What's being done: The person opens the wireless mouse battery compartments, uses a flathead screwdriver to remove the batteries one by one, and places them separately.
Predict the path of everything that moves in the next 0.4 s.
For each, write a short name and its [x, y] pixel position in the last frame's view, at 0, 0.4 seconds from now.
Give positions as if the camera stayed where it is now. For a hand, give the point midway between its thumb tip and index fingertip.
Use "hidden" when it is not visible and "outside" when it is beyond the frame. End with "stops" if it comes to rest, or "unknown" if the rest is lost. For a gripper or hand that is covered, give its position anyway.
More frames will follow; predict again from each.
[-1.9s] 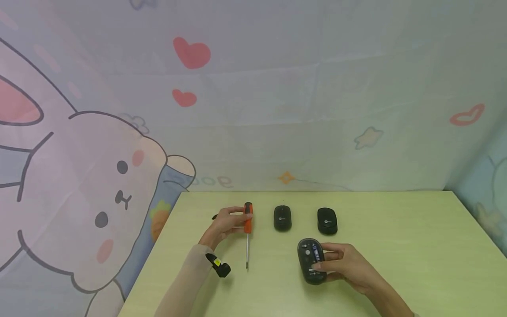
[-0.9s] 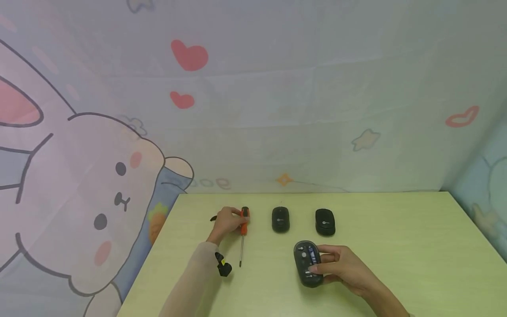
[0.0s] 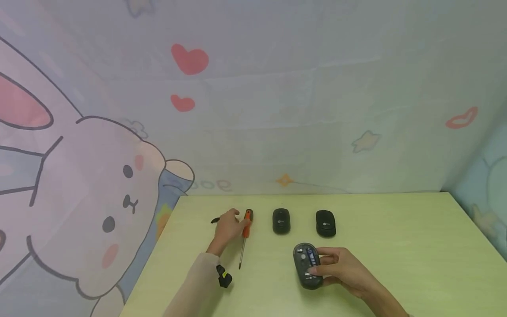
left hand: [244, 213] [265, 220]

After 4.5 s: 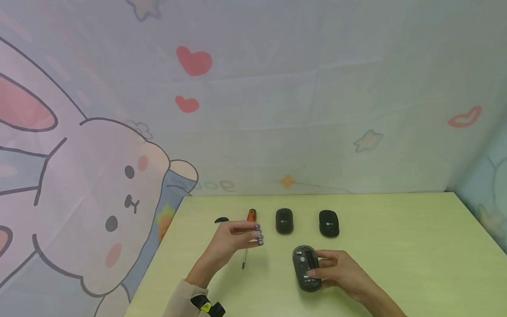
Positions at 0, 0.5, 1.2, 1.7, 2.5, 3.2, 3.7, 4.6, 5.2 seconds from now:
black wireless mouse: [307, 269] [305, 271] [306, 270] [307, 269] [306, 270] [306, 270] [307, 269] [314, 264] [317, 265]
blue battery: [259, 234] [235, 239] [220, 238] stops
left hand: [257, 226] [236, 230] [220, 229] [220, 231] [222, 232] [222, 233] [223, 233] [261, 239] [304, 248]
right hand: [303, 255] [302, 257] [303, 256] [303, 256] [303, 257] [303, 257] [304, 255] [310, 251] [313, 251]

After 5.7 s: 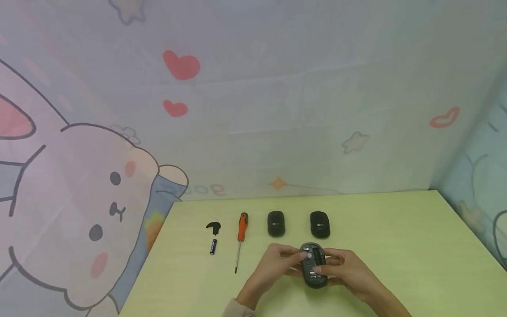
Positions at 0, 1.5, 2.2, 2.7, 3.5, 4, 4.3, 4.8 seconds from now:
black wireless mouse: [314, 265] [362, 225] stops
left hand: [302, 249] [346, 216] [348, 216] [347, 215] [349, 220] [338, 227] [317, 225] [302, 223]
right hand: [309, 252] [361, 222] [362, 219] [361, 219] [366, 218] [362, 216] [348, 219] [326, 224]

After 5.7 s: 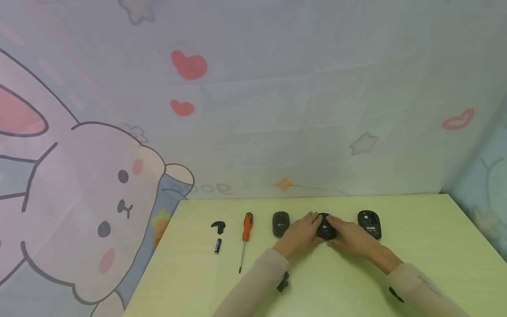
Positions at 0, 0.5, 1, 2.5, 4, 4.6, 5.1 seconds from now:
black wireless mouse: [326, 226] [327, 226] [327, 222] [305, 250] [302, 255] stops
left hand: [317, 224] [317, 224] [319, 219] [297, 234] [297, 233] [299, 237] [299, 238]
right hand: [322, 225] [320, 225] [323, 216] [303, 242] [299, 248] stops

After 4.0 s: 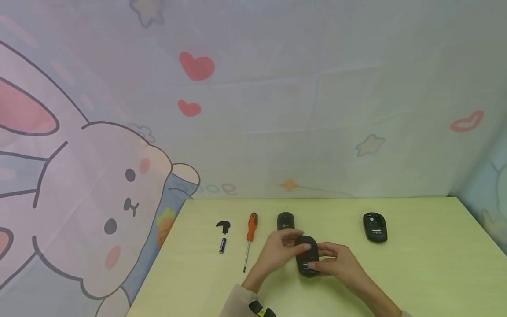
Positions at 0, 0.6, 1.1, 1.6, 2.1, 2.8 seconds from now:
black battery cover: [309, 240] [309, 241] [307, 243] [312, 245] [312, 243] [298, 229]
left hand: [302, 234] [304, 238] [304, 239] [310, 242] [301, 237] [287, 225]

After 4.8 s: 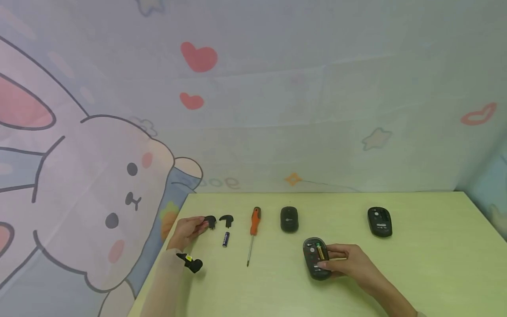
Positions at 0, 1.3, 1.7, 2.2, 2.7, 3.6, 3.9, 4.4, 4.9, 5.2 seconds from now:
orange-handled screwdriver: [253, 231] [253, 231] [253, 231] [253, 231] [253, 231] [255, 230] [257, 229] [261, 225] [264, 225] [269, 224]
left hand: [206, 215] [203, 206] [224, 204] [250, 214] [259, 216] [254, 212] [255, 216] [264, 207] [265, 206] [270, 205]

